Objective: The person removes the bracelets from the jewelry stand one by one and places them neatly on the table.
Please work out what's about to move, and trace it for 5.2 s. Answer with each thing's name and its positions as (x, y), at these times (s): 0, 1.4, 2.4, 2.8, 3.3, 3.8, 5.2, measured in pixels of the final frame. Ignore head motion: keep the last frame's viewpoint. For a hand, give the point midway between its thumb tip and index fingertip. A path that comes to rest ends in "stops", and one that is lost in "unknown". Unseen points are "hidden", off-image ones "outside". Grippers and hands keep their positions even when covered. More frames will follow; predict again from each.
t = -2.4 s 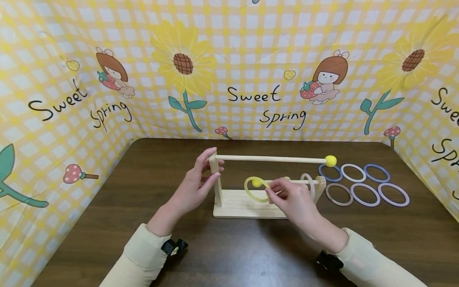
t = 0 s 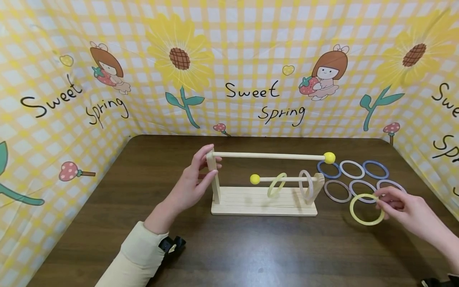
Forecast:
yellow bracelet: (367, 209) (353, 218) stops
right hand: (365, 199) (344, 207) (342, 200) (316, 196) (278, 196) (267, 197) (269, 194)

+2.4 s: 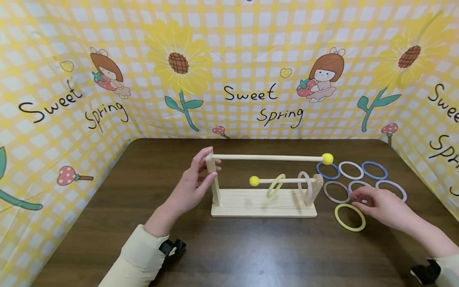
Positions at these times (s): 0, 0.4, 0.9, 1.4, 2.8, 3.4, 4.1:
pale yellow-green bracelet: (276, 187) (276, 187) (276, 187) (276, 187) (276, 188) (272, 188) (261, 187)
right hand: (342, 201) (315, 197) (277, 198) (266, 199) (269, 195) (268, 192) (258, 190)

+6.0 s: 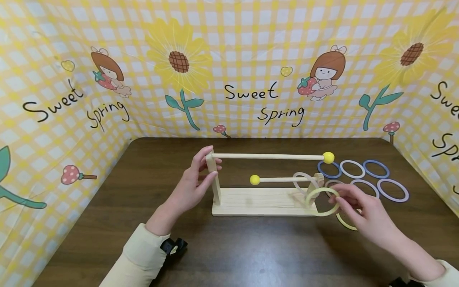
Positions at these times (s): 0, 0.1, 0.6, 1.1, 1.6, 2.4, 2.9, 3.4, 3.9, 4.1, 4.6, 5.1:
pale yellow-green bracelet: (323, 202) (331, 203) (364, 201) (383, 203) (384, 213) (382, 216) stops
right hand: (324, 194) (331, 195) (361, 190) (378, 191) (375, 200) (373, 206) (371, 202) (348, 192) (333, 185) (327, 183) (316, 187) (313, 190)

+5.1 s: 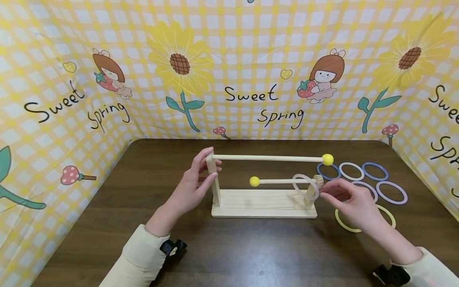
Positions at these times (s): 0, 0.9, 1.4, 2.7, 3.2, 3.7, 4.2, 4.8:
translucent pale pink bracelet: (306, 187) (301, 186) (292, 187) (265, 188) (261, 186) (257, 194) (282, 196) (322, 196)
right hand: (313, 192) (301, 190) (293, 190) (264, 192) (260, 190) (260, 194) (284, 195) (326, 193)

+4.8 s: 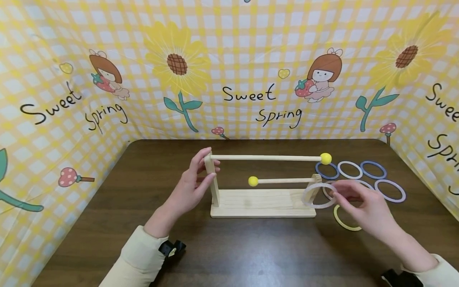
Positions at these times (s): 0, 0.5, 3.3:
translucent pale pink bracelet: (321, 195) (363, 195) (406, 214)
right hand: (324, 192) (367, 190) unknown

